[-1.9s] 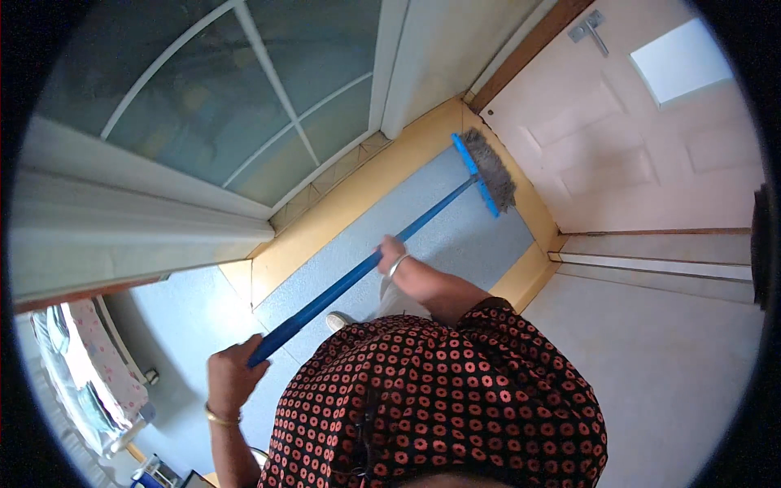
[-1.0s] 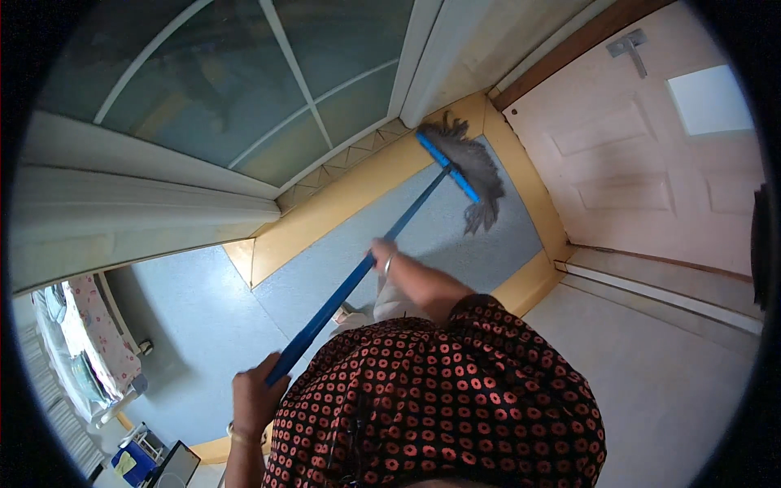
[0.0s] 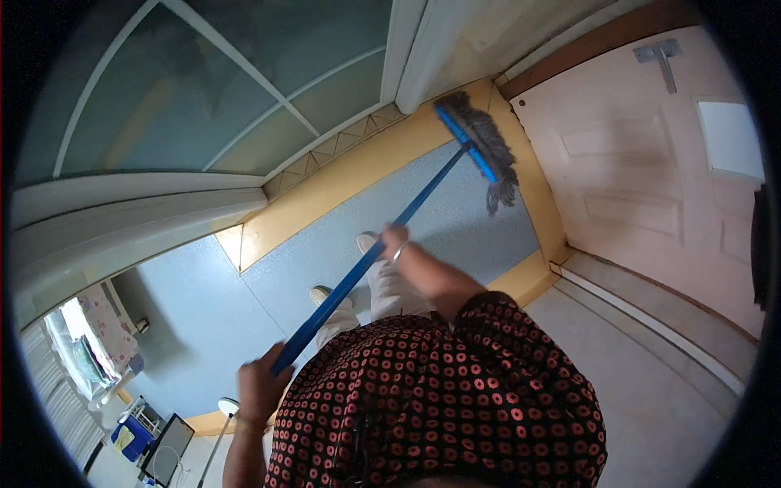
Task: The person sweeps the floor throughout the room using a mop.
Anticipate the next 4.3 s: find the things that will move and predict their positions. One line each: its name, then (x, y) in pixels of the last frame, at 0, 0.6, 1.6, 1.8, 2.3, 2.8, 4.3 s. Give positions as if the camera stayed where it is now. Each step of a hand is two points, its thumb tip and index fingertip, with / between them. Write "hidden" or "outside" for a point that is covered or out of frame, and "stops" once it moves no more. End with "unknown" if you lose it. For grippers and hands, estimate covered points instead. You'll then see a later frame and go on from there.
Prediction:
blue-handled mop with gray strings: (408, 213) (343, 284) (241, 404) (232, 388) (208, 375) (225, 415) (140, 382)
left hand: (291, 370)/(280, 347) (241, 402)/(225, 385) outside outside outside outside (223, 468)/(213, 466)
right hand: (373, 228)/(374, 230) (348, 269)/(347, 272) (278, 402)/(282, 398) (265, 378)/(266, 376) (241, 353)/(242, 349) (263, 406)/(265, 402) (167, 381)/(169, 379)

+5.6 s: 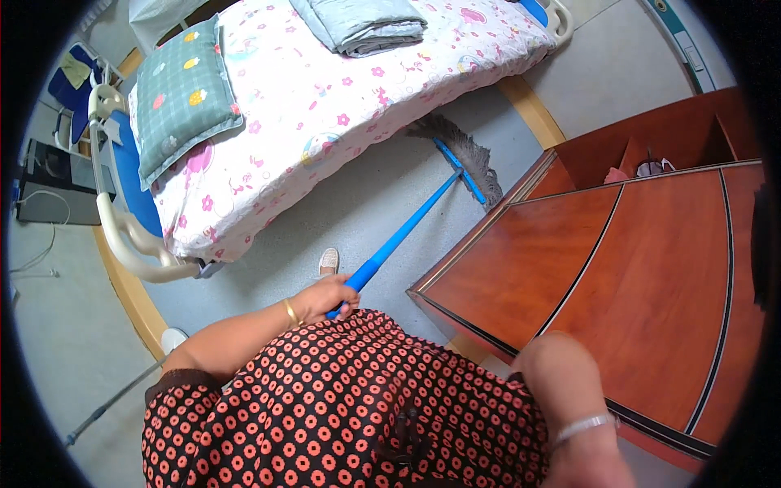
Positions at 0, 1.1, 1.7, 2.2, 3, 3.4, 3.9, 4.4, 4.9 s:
blue-handled mop with gray strings: (406, 227) (419, 138) (521, 96) (497, 103) (326, 201) (350, 179) (465, 124) (406, 160) (266, 362)
left hand: (359, 299)/(359, 296) (325, 189)/(332, 184) (505, 114)/(503, 114) (469, 132)/(470, 132) (181, 284)/(188, 286) (235, 243)/(232, 249) (444, 166)/(441, 171) (360, 225)/(361, 230) outside/(191, 472)
right hand: outside (720, 132)/(725, 138) (673, 88)/(669, 81) (661, 59)/(658, 52) unknown

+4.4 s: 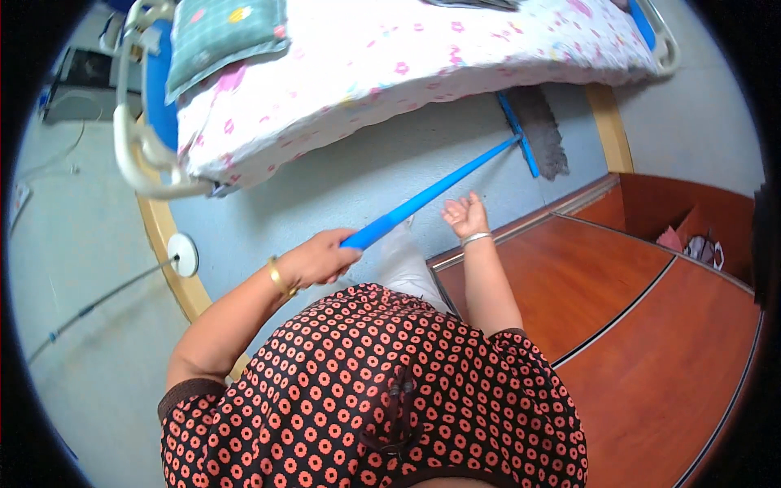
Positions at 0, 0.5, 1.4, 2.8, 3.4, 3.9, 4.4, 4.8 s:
blue-handled mop with gray strings: (448, 182) (250, 332) (165, 287) (96, 225) (105, 178) (104, 139) (119, 101) (115, 79)
left hand: (360, 256)/(363, 255) (186, 443)/(181, 424) (178, 405)/(177, 401) (89, 276)/(91, 276) (84, 250)/(86, 245) (52, 212)/(54, 206) (80, 160)/(81, 156) (94, 109)/(96, 108)
right hand: (470, 193)/(460, 198) (285, 290)/(283, 289) (192, 301)/(196, 299) (115, 248)/(116, 249) (115, 205)/(119, 207) (110, 173)/(111, 173) (128, 126)/(130, 126) (117, 101)/(118, 102)

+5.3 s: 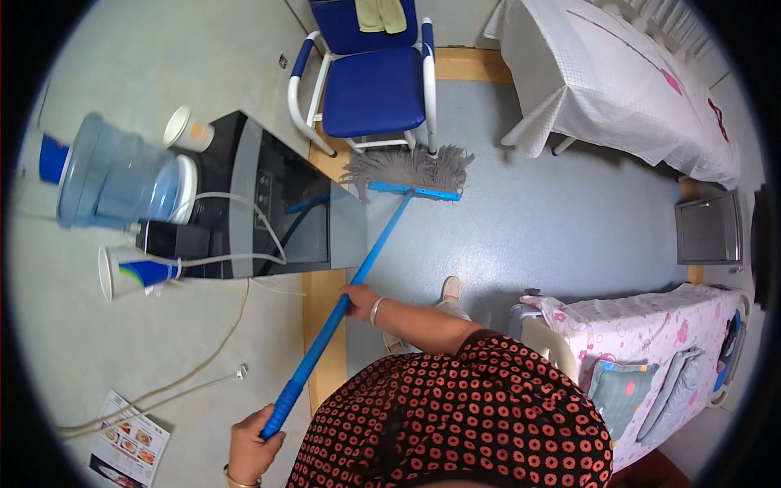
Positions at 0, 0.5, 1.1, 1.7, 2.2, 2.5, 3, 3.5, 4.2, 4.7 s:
blue-handled mop with gray strings: (364, 270) (498, 230) (570, 261) (454, 186) (457, 102) (450, 94) (482, 101) (568, 158) (611, 152) (644, 156)
left hand: (281, 437)/(272, 412) (351, 306)/(368, 275) (491, 248)/(505, 240) (345, 319)/(339, 291) (438, 160)/(430, 148) (405, 145)/(405, 124) (348, 23)/(334, 21) (487, 19)/(479, 23) (588, 99)/(582, 93) (616, 89)/(612, 87)
right hand: (342, 288)/(342, 290) (460, 239)/(458, 241) (544, 264)/(545, 266) (416, 211)/(415, 214) (433, 138)/(431, 140) (422, 128)/(422, 130) (435, 117)/(434, 123) (517, 158)/(513, 158) (567, 150)/(567, 151) (609, 146)/(607, 145)

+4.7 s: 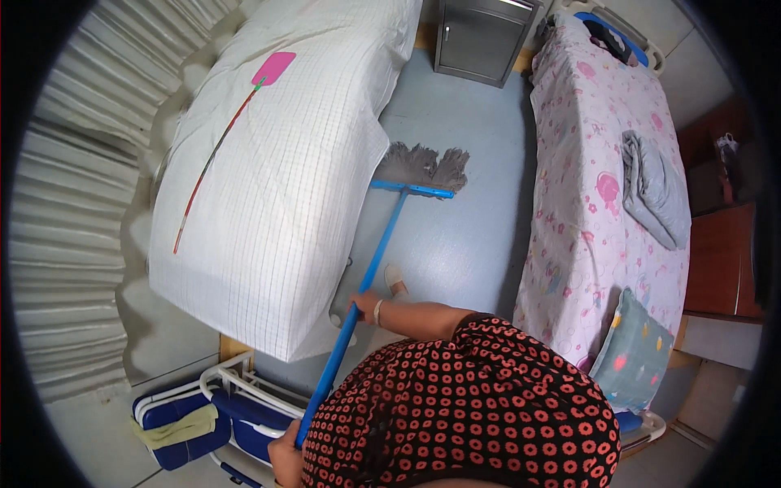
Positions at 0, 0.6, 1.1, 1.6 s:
blue-handled mop with gray strings: (371, 270) (441, 156) (501, 92) (473, 86)
left hand: (306, 434)/(300, 424) (358, 239)/(349, 226) (456, 109)/(446, 103) (403, 65)/(398, 59)
right hand: (350, 299)/(349, 302) (422, 180)/(421, 181) (477, 117)/(476, 119) (439, 116)/(434, 115)

